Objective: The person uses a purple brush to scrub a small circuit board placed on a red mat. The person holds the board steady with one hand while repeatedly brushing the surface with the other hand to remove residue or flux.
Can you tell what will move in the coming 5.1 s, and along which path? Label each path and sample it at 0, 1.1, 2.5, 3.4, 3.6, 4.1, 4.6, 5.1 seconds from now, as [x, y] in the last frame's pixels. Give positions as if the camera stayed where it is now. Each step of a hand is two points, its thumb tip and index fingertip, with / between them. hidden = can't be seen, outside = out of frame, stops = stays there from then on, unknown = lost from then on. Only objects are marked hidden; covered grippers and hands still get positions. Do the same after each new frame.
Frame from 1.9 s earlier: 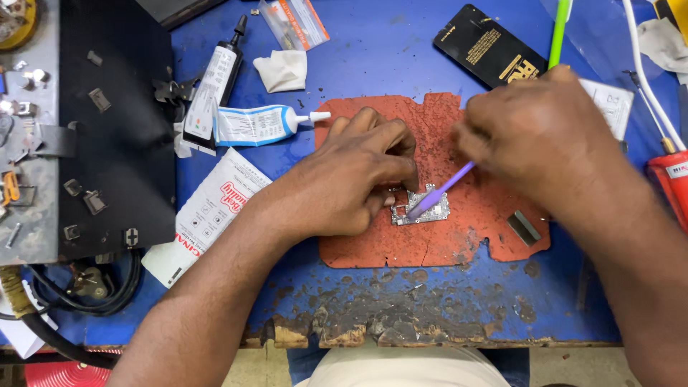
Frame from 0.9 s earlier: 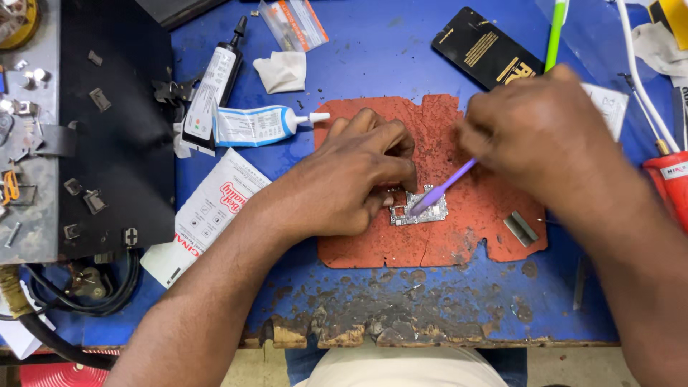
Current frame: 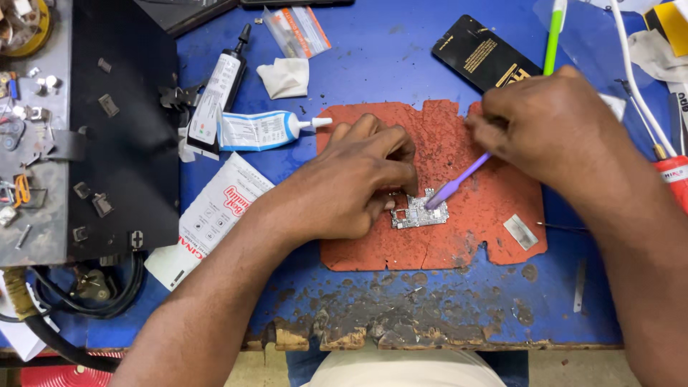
purple toothbrush: [478, 162] [461, 171] [465, 177] [460, 183] [485, 160] [469, 182] [478, 172] [478, 173]
right hand: [459, 130]/[475, 131] [458, 132]/[483, 130] [454, 145]/[484, 138] [453, 144]/[481, 138] [470, 125]/[501, 122] [457, 149]/[482, 139] [469, 132]/[494, 129] [464, 139]/[495, 134]

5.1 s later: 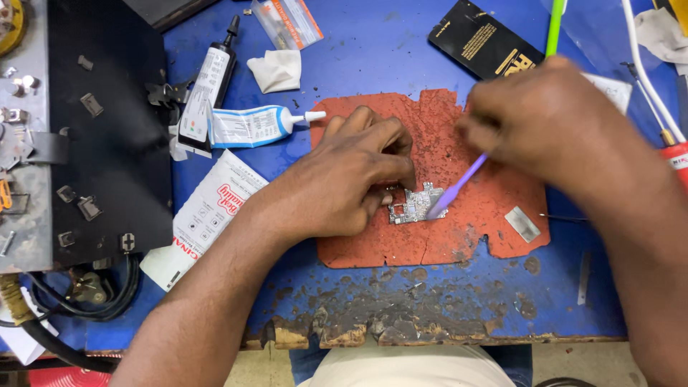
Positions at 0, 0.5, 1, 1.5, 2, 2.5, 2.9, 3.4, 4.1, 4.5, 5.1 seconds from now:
purple toothbrush: [476, 164] [461, 173] [469, 163] [444, 184] [453, 170] [437, 184] [460, 165] [446, 180] [451, 179] [467, 166] [459, 161]
right hand: [461, 130]/[494, 123] [450, 136]/[485, 129] [454, 127]/[485, 125] [441, 146]/[462, 141] [438, 138]/[466, 135] [429, 148]/[455, 146] [447, 131]/[473, 127] [445, 141]/[467, 136] [447, 145]/[474, 137] [456, 132]/[485, 128] [452, 128]/[479, 121]

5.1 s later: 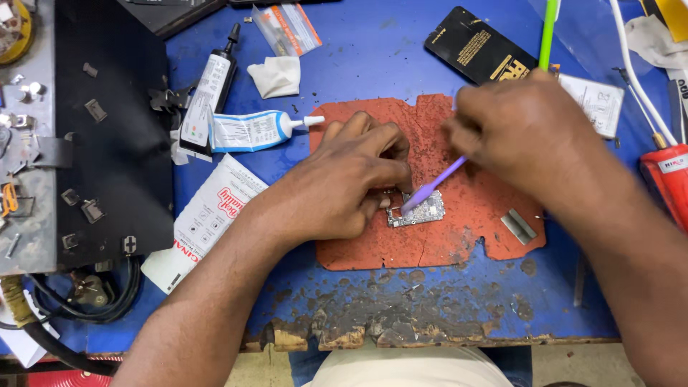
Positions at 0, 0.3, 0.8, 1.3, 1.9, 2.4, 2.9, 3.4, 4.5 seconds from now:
purple toothbrush: [456, 164] [456, 164] [456, 166] [464, 165] [454, 176] [452, 173] [464, 160] [458, 167] [356, 87]
left hand: [372, 200]/[399, 199] [370, 201]/[399, 200] [371, 200]/[400, 197] [374, 200]/[401, 196] [372, 201]/[398, 193] [373, 198]/[398, 194] [371, 199]/[400, 196] [373, 201]/[401, 195] [363, 110]/[373, 107]
right hand: [448, 132]/[475, 125] [450, 126]/[478, 123] [451, 127]/[478, 122] [449, 134]/[477, 124] [446, 143]/[472, 136] [446, 132]/[477, 125] [453, 121]/[481, 121] [457, 126]/[485, 126] [471, 73]/[489, 50]

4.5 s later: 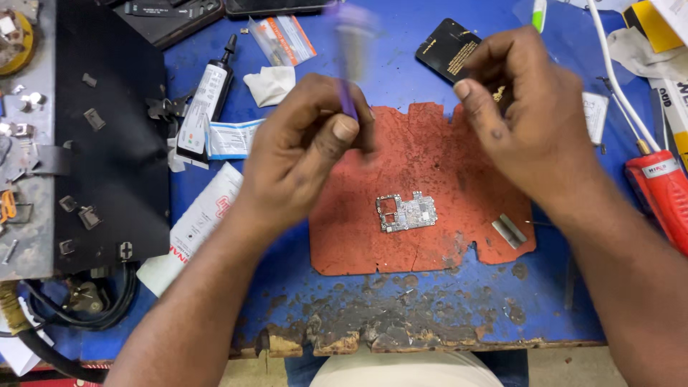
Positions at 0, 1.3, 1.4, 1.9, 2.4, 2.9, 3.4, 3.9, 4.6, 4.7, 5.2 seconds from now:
purple toothbrush: [347, 99] [374, 195] [364, 180] [360, 178] [364, 185] [371, 188] [371, 187] [371, 184] [362, 182] stops
left hand: [354, 121]/[364, 118] [365, 196]/[379, 186] [350, 175]/[357, 176] [347, 171]/[352, 173] [351, 182]/[354, 183] [356, 186]/[370, 182] [361, 189]/[377, 178] [362, 182]/[372, 177] [355, 178]/[363, 173] [354, 182]/[364, 177] [342, 174]/[347, 175]
right hand: [458, 85]/[475, 63] [421, 171]/[412, 159] [420, 170]/[412, 159] [424, 164]/[419, 148] [437, 234]/[407, 190] [443, 229]/[413, 190] [441, 228]/[413, 190] [439, 229]/[411, 189] stops

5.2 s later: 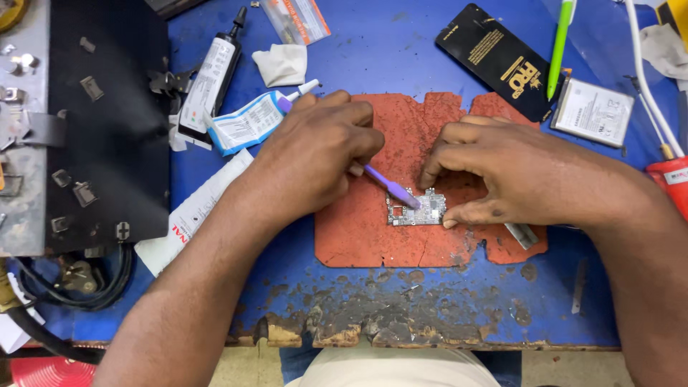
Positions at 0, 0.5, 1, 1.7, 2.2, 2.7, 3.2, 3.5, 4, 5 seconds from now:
purple toothbrush: [367, 168] [374, 179] [379, 188] [368, 173] [370, 169] [371, 170] [378, 178] [374, 172] [382, 186] [373, 166]
left hand: [348, 163]/[354, 163] [369, 177]/[377, 169] [366, 189]/[382, 179] [360, 170]/[365, 166] [360, 161]/[364, 159] [363, 162]/[371, 160] [371, 174]/[374, 172] [365, 167]/[375, 163] [369, 186]/[385, 177] [357, 160]/[360, 164]
right hand: [448, 228]/[422, 182] [449, 225]/[420, 183] [445, 225]/[419, 182] [447, 226]/[418, 183] [446, 226]/[424, 181] [443, 228]/[421, 183] [440, 229]/[420, 184] [445, 229]/[420, 183] [439, 228]/[417, 183] [443, 188]/[422, 171]

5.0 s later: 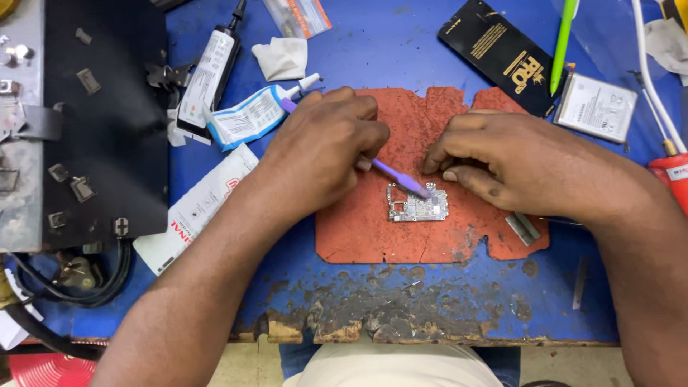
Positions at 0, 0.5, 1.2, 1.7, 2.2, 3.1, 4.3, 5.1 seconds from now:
purple toothbrush: [374, 162] [383, 178] [374, 168] [368, 168] [375, 178] [379, 178] [382, 180] [384, 186]
left hand: [358, 156]/[361, 160] [371, 178]/[380, 169] [367, 165]/[368, 158] [357, 163]/[357, 160] [365, 179]/[368, 170] [362, 179]/[361, 177] [368, 184]/[368, 179] [373, 185]/[383, 178]
right hand: [445, 184]/[424, 167] [446, 182]/[421, 165] [456, 183]/[439, 160] [454, 180]/[443, 157] [456, 178]/[444, 159] [446, 223]/[423, 176] [448, 214]/[435, 174] [446, 218]/[441, 181]

